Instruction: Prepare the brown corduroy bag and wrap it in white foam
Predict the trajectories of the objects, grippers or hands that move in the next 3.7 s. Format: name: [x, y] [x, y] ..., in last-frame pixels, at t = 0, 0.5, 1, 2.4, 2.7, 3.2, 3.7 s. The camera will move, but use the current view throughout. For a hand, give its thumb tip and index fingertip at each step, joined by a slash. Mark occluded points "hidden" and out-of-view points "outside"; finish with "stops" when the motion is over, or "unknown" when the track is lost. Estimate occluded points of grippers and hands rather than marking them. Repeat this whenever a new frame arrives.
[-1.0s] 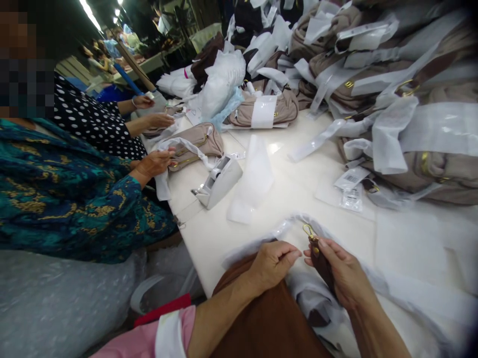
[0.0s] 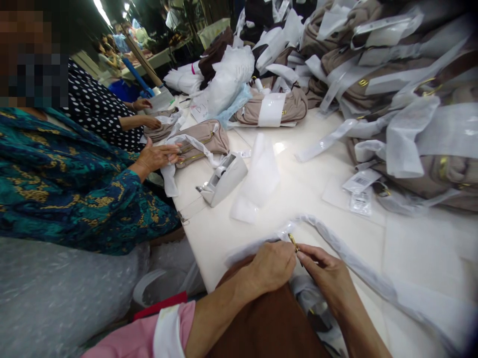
brown corduroy bag: [265, 320] [262, 311] [264, 316] [269, 318] [269, 319] [266, 319] [270, 324]
coiled white-wrapped strap with gold clasp: [308, 293] [300, 278] [320, 282] [306, 290] [305, 290] [303, 290] [306, 294]
left hand: [295, 255]/[296, 261] [262, 219]/[277, 229] [276, 227]/[290, 237] [296, 257]/[298, 260] [296, 259]/[298, 262] [294, 258]/[294, 263] [295, 260]/[294, 264]
right hand: [299, 255]/[296, 248] [300, 256]/[299, 255] [289, 257]/[282, 250] [303, 262]/[300, 255] [303, 263]/[298, 256] [299, 262]/[296, 257] [300, 260]/[296, 262]

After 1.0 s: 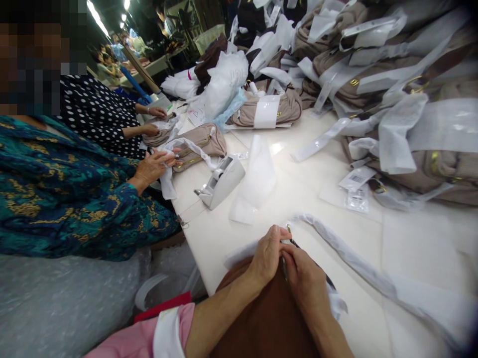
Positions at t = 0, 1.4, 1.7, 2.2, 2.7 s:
brown corduroy bag: [263, 316] [268, 318] [267, 319] [265, 319] [269, 324]
coiled white-wrapped strap with gold clasp: [317, 280] [304, 289] [304, 289] [302, 288] [305, 292]
left hand: [272, 226]/[288, 236] [294, 256]/[296, 259] [293, 258]/[295, 261] [291, 257]/[291, 262] [293, 259]/[292, 263]
right hand: [287, 256]/[280, 250] [301, 261]/[298, 254] [301, 262]/[297, 255] [297, 260]/[295, 256] [298, 259]/[294, 261]

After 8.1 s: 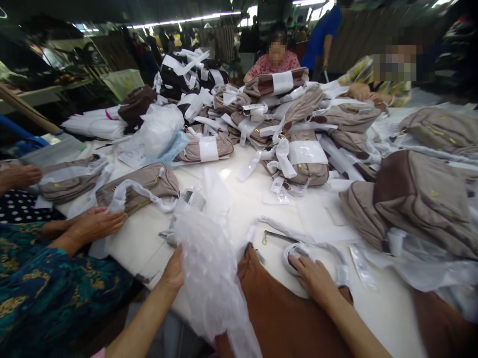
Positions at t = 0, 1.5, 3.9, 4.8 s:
brown corduroy bag: [284, 316] [284, 316] [284, 316] [296, 324]
coiled white-wrapped strap with gold clasp: [297, 257] [327, 268] hidden hidden
clear air-cushion wrap sheet: [213, 278] [289, 334] [290, 289] [326, 263]
left hand: [189, 246]/[195, 241] [223, 304]/[234, 287] [300, 272]/[295, 265] [271, 268]/[269, 271]
right hand: [305, 275]/[292, 257] [335, 260]/[324, 256] [305, 288]/[310, 240] [330, 247]/[333, 247]

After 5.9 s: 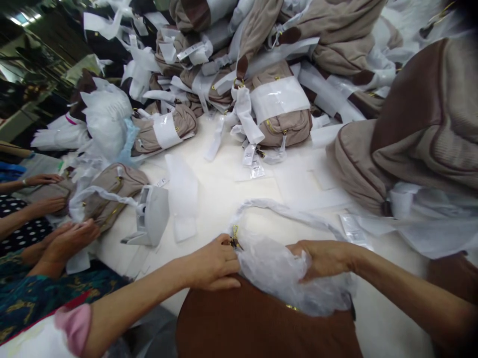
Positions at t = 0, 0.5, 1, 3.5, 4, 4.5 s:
brown corduroy bag: [261, 323] [255, 326] [271, 328] [297, 284] [283, 268] [236, 316]
clear air-cushion wrap sheet: [288, 273] [257, 293] [270, 303] hidden hidden hidden
left hand: [240, 288]/[234, 279] [237, 284]/[221, 277] [270, 343]/[258, 304] unknown
right hand: [305, 286]/[295, 279] [287, 328]/[284, 330] [279, 322]/[278, 322] outside outside unknown

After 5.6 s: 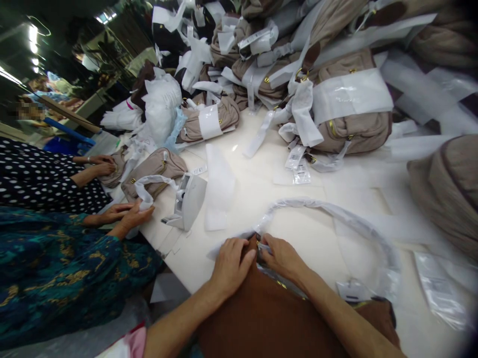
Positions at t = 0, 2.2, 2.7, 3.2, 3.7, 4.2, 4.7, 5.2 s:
brown corduroy bag: [280, 323] hidden hidden [255, 307] [279, 330] [289, 335] [285, 327] [290, 328]

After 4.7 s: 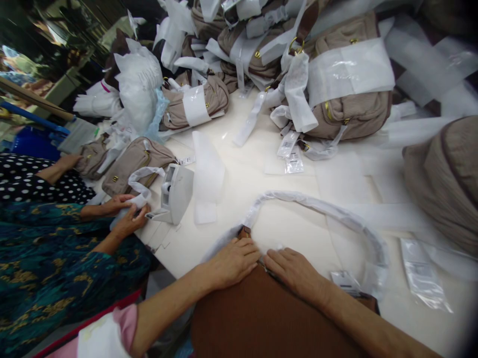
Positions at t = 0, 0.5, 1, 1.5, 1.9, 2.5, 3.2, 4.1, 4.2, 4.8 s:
left hand: [257, 266]/[262, 261] [261, 270]/[263, 257] [258, 261]/[261, 261] [256, 262]/[261, 262] [257, 261]/[259, 264] [258, 265]/[254, 265] [258, 268]/[250, 269] [277, 287]/[270, 279] [276, 286]/[270, 277] [273, 296]/[269, 280]
right hand: [272, 269]/[264, 262] [267, 267]/[264, 264] [268, 263]/[268, 269] [270, 264]/[269, 271] [266, 264]/[267, 272] [270, 267]/[271, 274] unknown

